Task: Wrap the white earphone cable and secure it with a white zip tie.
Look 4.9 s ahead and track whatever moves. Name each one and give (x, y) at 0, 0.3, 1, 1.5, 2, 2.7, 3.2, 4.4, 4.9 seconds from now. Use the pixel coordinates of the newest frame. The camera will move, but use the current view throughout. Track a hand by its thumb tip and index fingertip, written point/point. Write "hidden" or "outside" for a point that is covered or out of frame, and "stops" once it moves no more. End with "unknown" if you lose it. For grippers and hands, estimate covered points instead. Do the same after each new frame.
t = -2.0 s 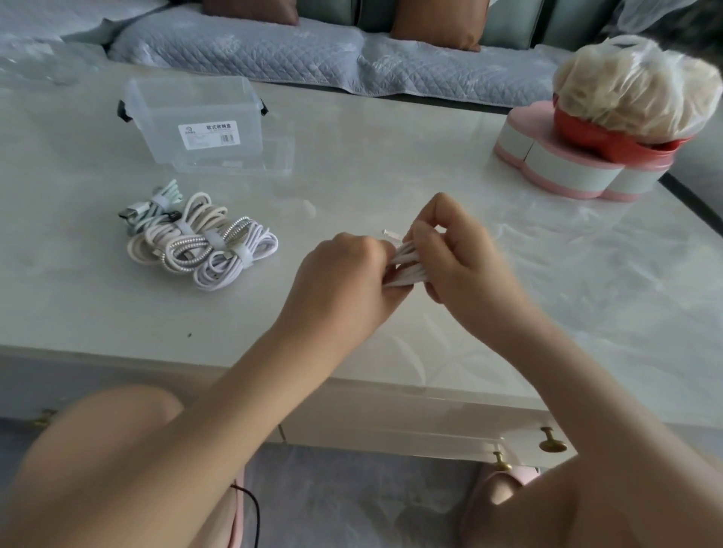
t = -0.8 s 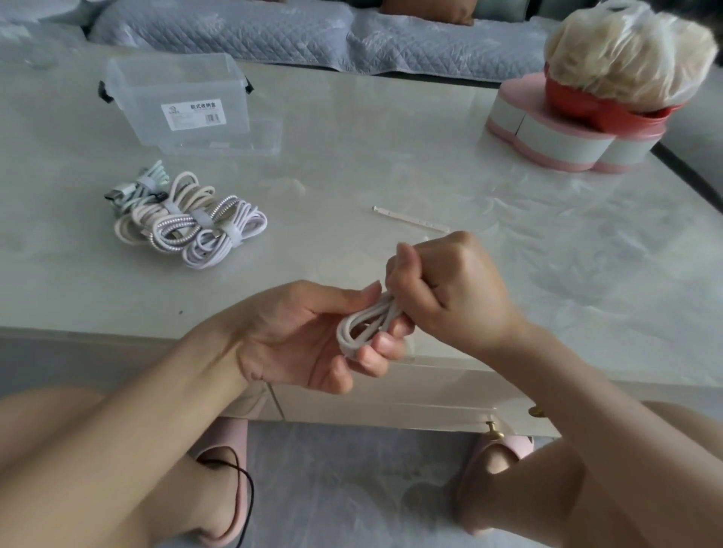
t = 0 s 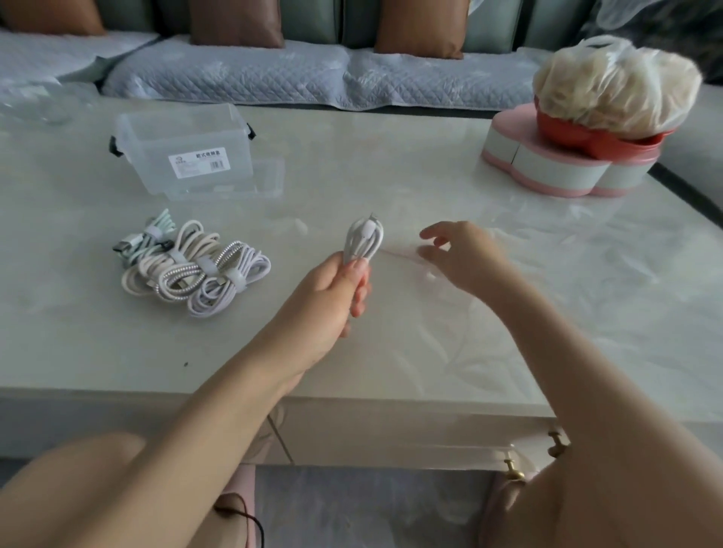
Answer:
white earphone cable: (361, 246) (348, 239) (378, 249) (383, 248) (390, 254) (395, 254) (385, 319) (401, 291) (403, 285)
white zip tie: (407, 258) (402, 247) (352, 239) (352, 221) (369, 235) (404, 264) (404, 298) (416, 294) (424, 276)
left hand: (359, 261)/(363, 285) (350, 251)/(347, 279) (374, 262)/(380, 274) (380, 253)/(359, 237) (385, 266)/(372, 252) (400, 260)/(383, 259) (410, 295)/(390, 292) (397, 273)/(382, 278) (419, 283)/(388, 287)
right hand: (419, 248)/(420, 237) (414, 252)/(415, 252) (376, 250)/(359, 243) (379, 264)/(366, 267) (396, 272)/(381, 267) (414, 312)/(396, 278) (404, 290)/(407, 291) (394, 262)/(395, 261) (399, 250)/(402, 249)

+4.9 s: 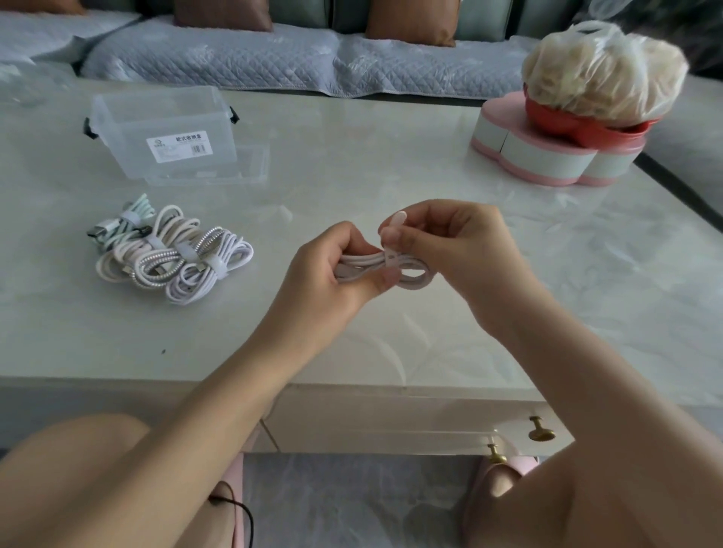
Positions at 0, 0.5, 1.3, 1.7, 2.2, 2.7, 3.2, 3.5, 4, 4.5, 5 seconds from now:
white earphone cable: (384, 269) (394, 268) (438, 283) (425, 259) (391, 269) (400, 266) (383, 266) (366, 250) (359, 261) (378, 226) (374, 245)
white zip tie: (392, 251) (405, 254) (448, 276) (432, 251) (408, 265) (400, 259) (368, 269) (372, 245) (352, 258) (383, 228) (376, 241)
left hand: (401, 268)/(368, 271) (405, 275)/(396, 263) (447, 288)/(452, 251) (435, 260)/(436, 244) (415, 271)/(405, 254) (414, 252)/(385, 260) (364, 247)/(373, 249) (398, 251)/(374, 229) (361, 272)/(373, 262) (359, 238)/(349, 235) (372, 247)/(369, 242)
right hand: (380, 234)/(383, 232) (397, 243)/(396, 249) (424, 255)/(419, 249) (440, 216)/(441, 217) (410, 264)/(406, 256) (417, 231)/(394, 231) (393, 249)/(393, 253) (406, 228)/(401, 235) (387, 235)/(383, 236) (419, 220)/(421, 237) (385, 250)/(378, 259)

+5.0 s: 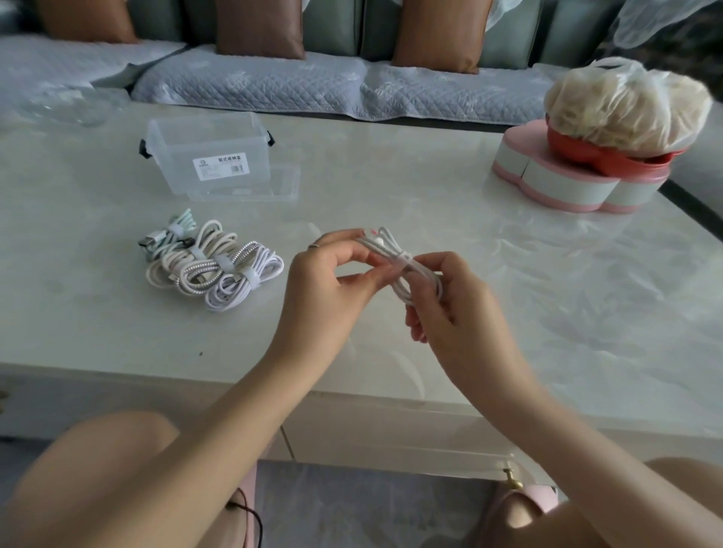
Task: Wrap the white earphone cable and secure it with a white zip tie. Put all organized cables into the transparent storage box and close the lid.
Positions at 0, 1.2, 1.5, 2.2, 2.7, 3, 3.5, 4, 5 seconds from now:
white earphone cable: (400, 264) (85, 174) (90, 164) (251, 238) (358, 246) (361, 307) (347, 342) stops
white zip tie: (402, 261) (135, 185) (142, 177) (316, 228) (382, 239) hidden hidden hidden hidden
transparent storage box: (208, 155) (208, 155) (221, 134) (378, 300) stops
lavender-white coiled cable: (246, 276) (246, 276) (246, 276) (246, 276) (246, 276) (246, 276) (246, 276) (262, 263) (265, 251)
striped braided coiled cable: (208, 272) (208, 272) (208, 272) (208, 272) (208, 272) (208, 272) (208, 272) (217, 280) (236, 295)
left hand: (397, 267)/(395, 262) (134, 184)/(127, 185) (143, 176)/(135, 177) (319, 217)/(265, 185) (336, 267)/(321, 216) (356, 295)/(332, 248) (345, 270)/(327, 241) (251, 272)/(244, 242) (275, 264)/(264, 235)
right hand: (411, 270)/(404, 278) (234, 168)/(220, 126) (263, 149)/(256, 149) (461, 270)/(411, 264) (386, 252)/(389, 263) (359, 292)/(379, 296) (359, 321)/(384, 319) (390, 237)/(379, 261) (393, 240)/(381, 262)

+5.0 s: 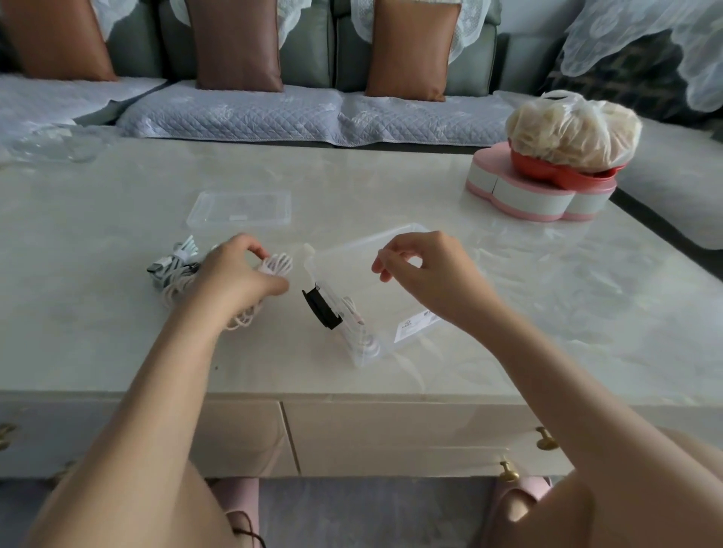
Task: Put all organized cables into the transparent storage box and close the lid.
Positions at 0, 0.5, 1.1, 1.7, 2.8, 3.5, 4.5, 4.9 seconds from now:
lavender-white coiled cable: (271, 269) (398, 213) (394, 277) (393, 282) (384, 293) stops
striped braided coiled cable: (245, 312) (379, 227) (378, 282) (377, 306) (365, 303) stops
beige coiled cable: (180, 288) (180, 288) (180, 288) (180, 288) hidden (265, 226) (416, 224) (400, 271)
mint green coiled cable: (174, 260) (174, 260) (174, 260) (174, 260) hidden (234, 207) (329, 194) (331, 195)
gray cable with black strap: hidden (196, 265) (196, 265) (196, 265) hidden (241, 229) (343, 206) (350, 223)
left hand: (280, 281)/(268, 255) (396, 252)/(394, 183) (333, 263)/(342, 241) (380, 267)/(367, 293) (236, 262)/(221, 238) (279, 246)/(238, 217) (352, 212)/(338, 193) (360, 230)/(339, 207)
right hand: (387, 253)/(378, 273) (362, 231)/(351, 242) (365, 281)/(385, 285) (369, 288)/(390, 292) (382, 254)/(383, 244) (390, 234)/(373, 236) (387, 208)/(413, 193) (389, 266)/(408, 254)

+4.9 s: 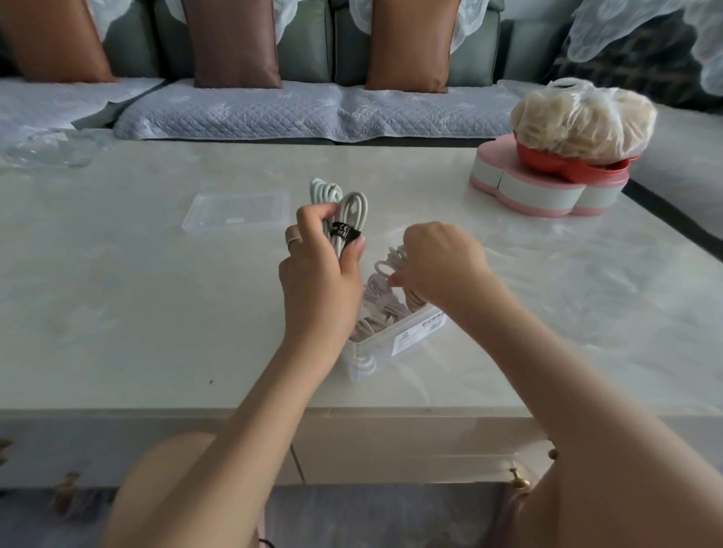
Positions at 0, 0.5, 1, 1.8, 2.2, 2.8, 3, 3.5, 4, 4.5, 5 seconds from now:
transparent box lid: (237, 211) (237, 211) (237, 211) (237, 211) (237, 211) (237, 211) (237, 211) (237, 211) (247, 212) (286, 173) (370, 174)
mint green coiled cable: (325, 200) (327, 198) (345, 199) (337, 286) (344, 292) (346, 311) (344, 315) (345, 308) stops
gray cable with black strap: (347, 228) (349, 229) (365, 228) (373, 289) (371, 293) (374, 288) (366, 298) stops
left hand: (357, 235)/(335, 211) (358, 234)/(337, 209) (378, 232)/(351, 211) (386, 306)/(383, 281) (364, 308)/(371, 304) (327, 274)/(349, 286) (338, 273)/(348, 285) (302, 216)/(311, 227) (273, 229)/(264, 224) (282, 142)/(265, 146) (413, 73)/(395, 79)
right hand: (390, 271)/(409, 257) (401, 296)/(394, 255) (390, 206)/(380, 230) (359, 284)/(361, 274) (368, 300)/(364, 274) (384, 277)/(375, 271) (363, 288)/(366, 280) (367, 269)/(386, 275) (410, 218)/(416, 233) (399, 207)/(416, 157) (457, 166)/(483, 101)

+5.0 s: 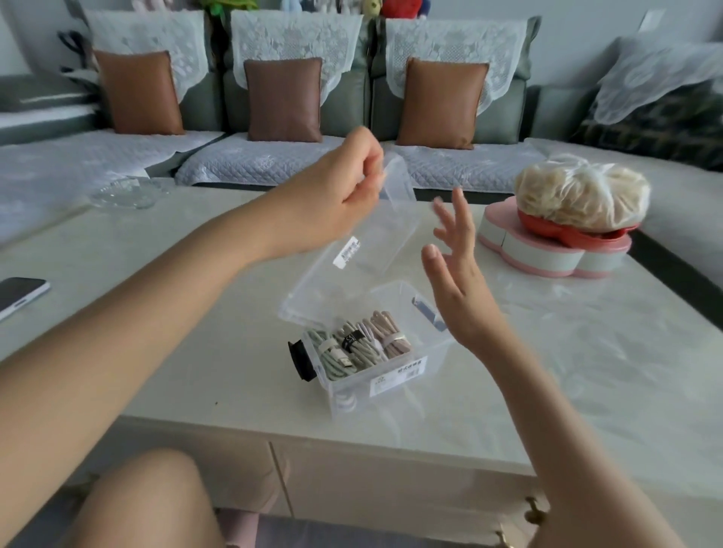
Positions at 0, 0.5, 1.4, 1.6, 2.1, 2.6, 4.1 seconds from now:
transparent storage box: (373, 348) (373, 348) (373, 348) (373, 348) (370, 351) (367, 346) (244, 196)
transparent box lid: (350, 246) (378, 314) (373, 326) (373, 326) (367, 328) (362, 326) (246, 186)
beige coiled cable: (391, 334) (391, 334) (391, 334) (391, 334) (391, 334) (384, 335) (251, 191)
mint green coiled cable: (330, 354) (330, 354) (330, 354) (330, 354) (330, 354) (326, 341) (223, 188)
gray cable with black strap: (355, 341) (355, 341) (355, 341) (355, 341) (355, 341) (353, 340) (238, 192)
left hand: (382, 178)/(371, 179) (344, 270)/(349, 257) (326, 332)/(285, 297) (341, 345)/(271, 337) (335, 349)/(333, 342) (324, 344)/(306, 326) (213, 187)/(220, 195)
right hand: (423, 242)/(450, 191) (440, 283)/(439, 303) (422, 310)/(428, 301) (415, 315)/(420, 326) (419, 312)/(411, 301) (421, 307)/(413, 294) (251, 203)/(272, 186)

